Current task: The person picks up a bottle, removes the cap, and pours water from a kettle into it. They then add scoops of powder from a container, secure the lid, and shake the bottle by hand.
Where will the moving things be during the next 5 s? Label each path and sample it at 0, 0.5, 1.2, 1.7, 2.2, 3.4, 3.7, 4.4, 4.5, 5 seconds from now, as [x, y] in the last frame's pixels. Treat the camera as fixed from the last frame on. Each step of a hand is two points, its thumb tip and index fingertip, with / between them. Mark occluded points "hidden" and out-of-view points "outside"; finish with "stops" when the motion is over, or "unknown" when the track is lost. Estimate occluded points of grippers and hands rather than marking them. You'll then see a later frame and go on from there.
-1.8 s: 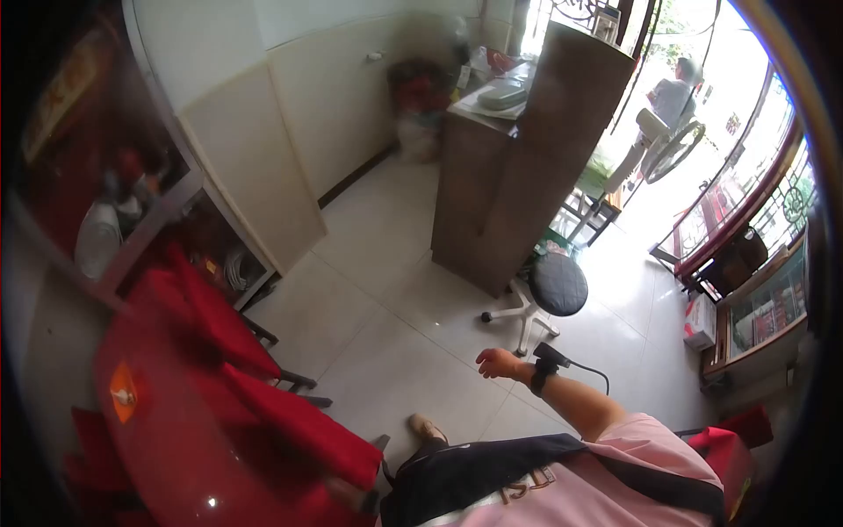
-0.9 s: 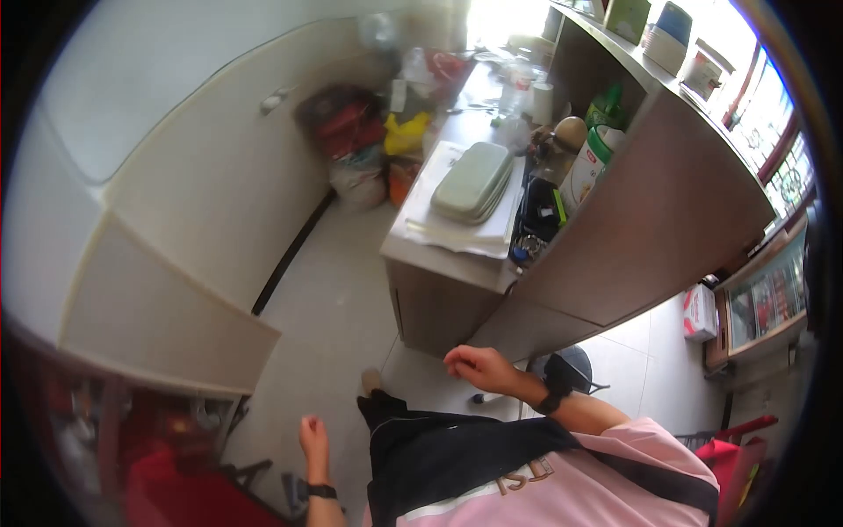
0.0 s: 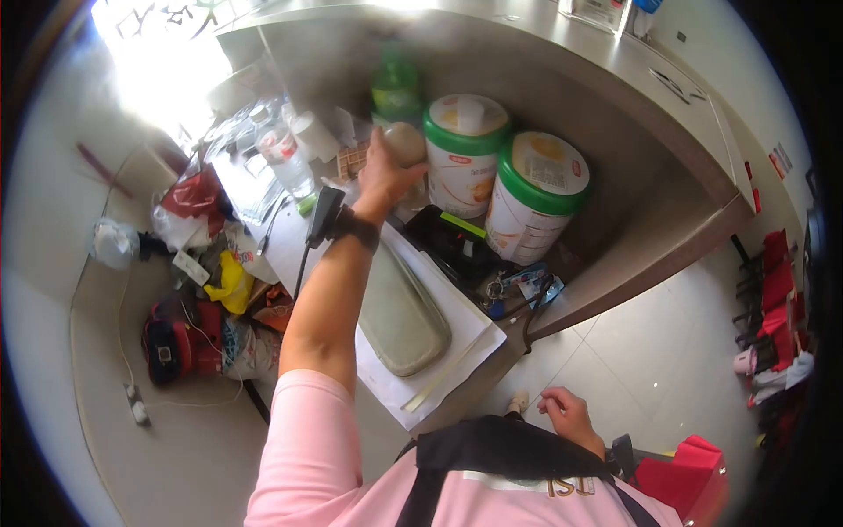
clear baby bottle: [407, 192] [372, 249] [638, 360] [709, 310] [722, 266] [657, 93] [644, 72] [636, 61] [643, 63] [646, 60]
tan bottle cap with brown handles: [403, 145] [350, 213] [691, 316] [740, 295] [743, 255] [676, 76] [673, 70] [672, 70] [682, 78] [703, 132]
left hand: [425, 165]/[381, 128] [417, 251]/[286, 183] [653, 384]/[653, 337] [720, 331]/[724, 288] [731, 274]/[724, 249] [661, 78]/[664, 89] [645, 59]/[651, 70] [641, 57]/[639, 56] [648, 59]/[648, 58] [653, 58]/[648, 54]
right hand: [550, 401]/[542, 395] [586, 383]/[581, 377] [694, 350]/[697, 298] [739, 308]/[745, 289] [750, 256]/[749, 249] [682, 80]/[674, 73] [678, 71]/[671, 69] [670, 70]/[677, 70] [679, 75]/[686, 79] [698, 133]/[706, 130]

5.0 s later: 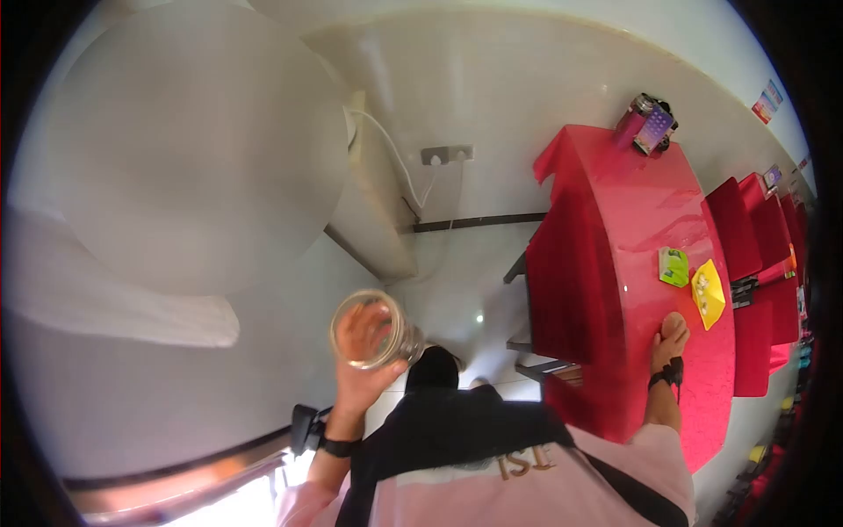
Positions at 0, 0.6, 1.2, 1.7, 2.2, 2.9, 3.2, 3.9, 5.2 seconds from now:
clear baby bottle: [377, 333] [341, 169] [313, 151] [303, 173] [296, 178] [320, 155] [327, 178] stops
glass kettle with white lid: hidden [293, 78] [293, 78] [290, 88] [294, 87] [402, 46] [376, 104] [382, 106] [355, 107]
left hand: [405, 367]/[355, 304] [316, 180]/[354, 156] [283, 148]/[311, 137] [302, 182]/[296, 170] [299, 187]/[290, 173] [312, 168]/[313, 147] [313, 195]/[326, 166] [318, 215]/[321, 162] [320, 216]/[319, 159]
right hand: [659, 334]/[684, 318] [554, 115]/[550, 87] [337, 142]/[324, 104] [302, 80]/[312, 73] [309, 67]/[314, 65] outside [443, 8]/[455, 23] outside [352, 17]/outside

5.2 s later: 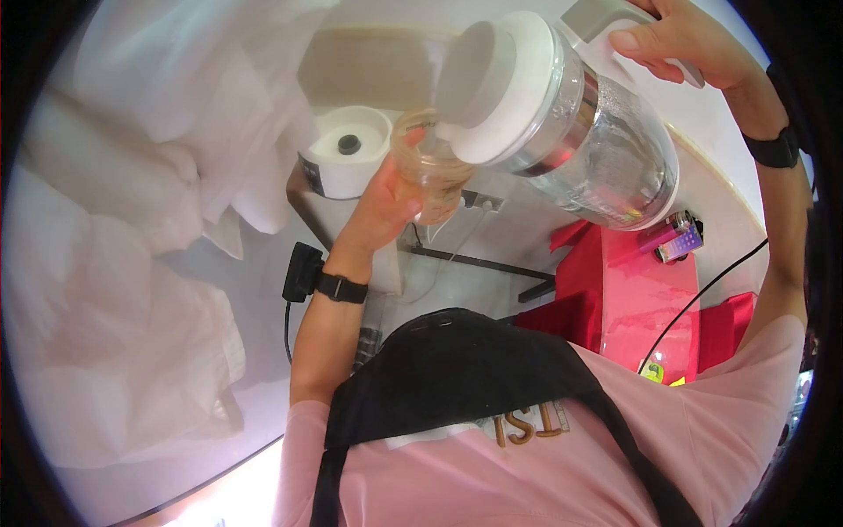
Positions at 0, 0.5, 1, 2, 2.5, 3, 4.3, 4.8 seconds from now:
clear baby bottle: [432, 165] [428, 166] [428, 162] [385, 177] [327, 270] [352, 310] [506, 500] [533, 490]
tan bottle cap with brown handles: hidden hidden hidden hidden hidden hidden [631, 415] [687, 396]
glass kettle with white lid: [564, 126] [561, 123] [563, 117] [474, 51] [359, 60] [374, 77] [451, 136] [451, 136]
left hand: [421, 199]/[423, 135] [426, 200]/[428, 144] [422, 197]/[428, 141] [399, 202]/[380, 158] [333, 321]/[330, 235] [374, 362]/[375, 274] [491, 520]/[528, 466] [492, 522]/[565, 460]
right hand: [609, 50]/[634, 59] [600, 48]/[621, 55] [600, 43]/[621, 50] [552, 47]/[547, 53] [393, 57]/[397, 57] [393, 84]/[406, 78] [617, 416]/[643, 413] [682, 393]/[688, 392]

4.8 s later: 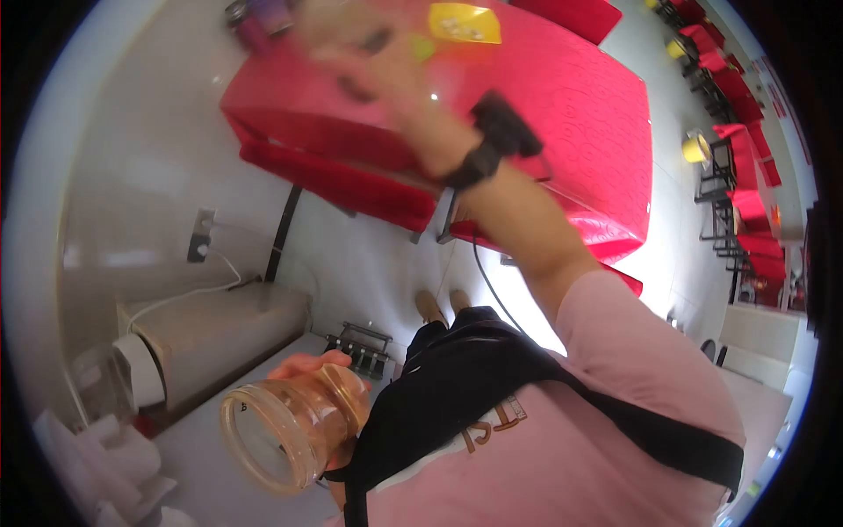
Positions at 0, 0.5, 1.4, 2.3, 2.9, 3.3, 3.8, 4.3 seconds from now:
clear baby bottle: [295, 427] [454, 450] [753, 351] [793, 316] [793, 327] [789, 346] [780, 391] [767, 424]
tan bottle cap with brown handles: [345, 40] [639, 316] [740, 385] [787, 331] [787, 344] [785, 362] [776, 404] [762, 435]
left hand: [326, 479]/[283, 361] [443, 444]/[468, 371] [755, 348]/[749, 345] [796, 308]/[791, 319] [795, 324]/[791, 334] [790, 344]/[786, 353] [783, 385]/[777, 397] [769, 421]/[764, 427]
right hand: [313, 62]/[356, 31] [654, 368]/[633, 263] [740, 400]/[742, 373] [790, 338]/[786, 326] [788, 351]/[786, 345] [776, 378]/[774, 378] [767, 406]/[766, 408] [763, 438]/[764, 439]

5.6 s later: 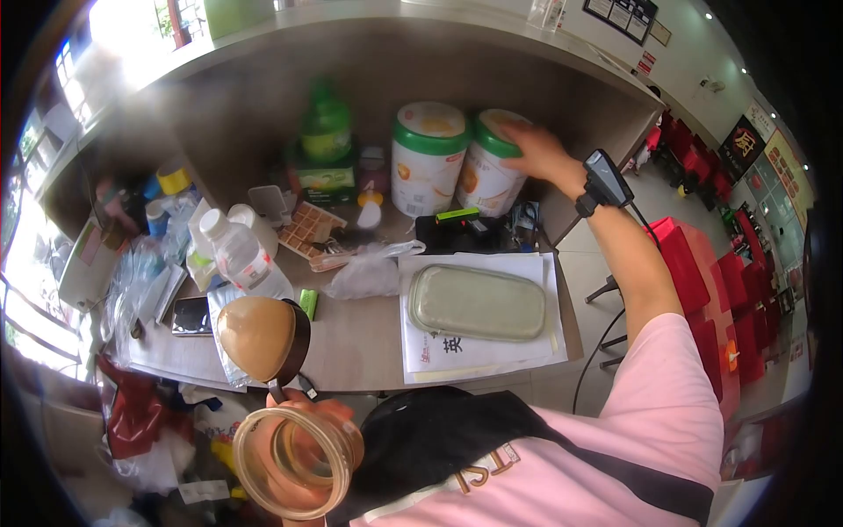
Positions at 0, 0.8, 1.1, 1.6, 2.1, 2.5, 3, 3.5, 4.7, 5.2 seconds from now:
white formula can with green flip lid: [495, 163] [518, 170] [517, 166] [517, 166] [515, 167] [506, 167] [510, 173] stops
right hand: [508, 168]/[498, 127] [532, 163]/[527, 151] [549, 95]/[545, 83] [552, 73]/[557, 63] [531, 137]/[543, 108] [511, 160]/[514, 130] [521, 174]/[518, 145] [497, 87]/[511, 102] [509, 161]/[509, 163] [522, 130]/[523, 133]

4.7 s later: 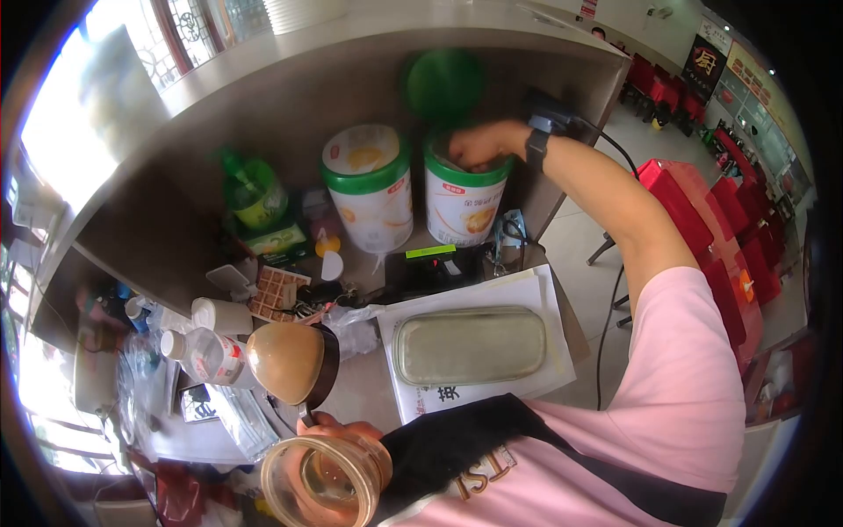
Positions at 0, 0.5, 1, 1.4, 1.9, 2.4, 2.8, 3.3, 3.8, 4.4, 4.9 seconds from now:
clear baby bottle: hidden hidden hidden [356, 326] [349, 335] [345, 365] [340, 366] [349, 340] [359, 315] [356, 310] hidden
tan bottle cap with brown handles: hidden hidden hidden [299, 273] [289, 281] [290, 292] [294, 292] [303, 276] [313, 260] [295, 261] hidden
green measuring scoop: hidden [457, 147] [457, 131] [369, 234] [393, 173] [443, 159] [461, 154] [461, 137] [431, 120] [355, 281] hidden
right hand: [464, 167]/[465, 169] [468, 130]/[471, 131] [484, 120]/[485, 125] [438, 208]/[424, 209] [469, 179]/[453, 162] [469, 154]/[474, 153] [463, 151]/[472, 151] [480, 123]/[486, 124] [477, 104]/[485, 109] [447, 267]/[422, 255] [475, 153]/[474, 150]

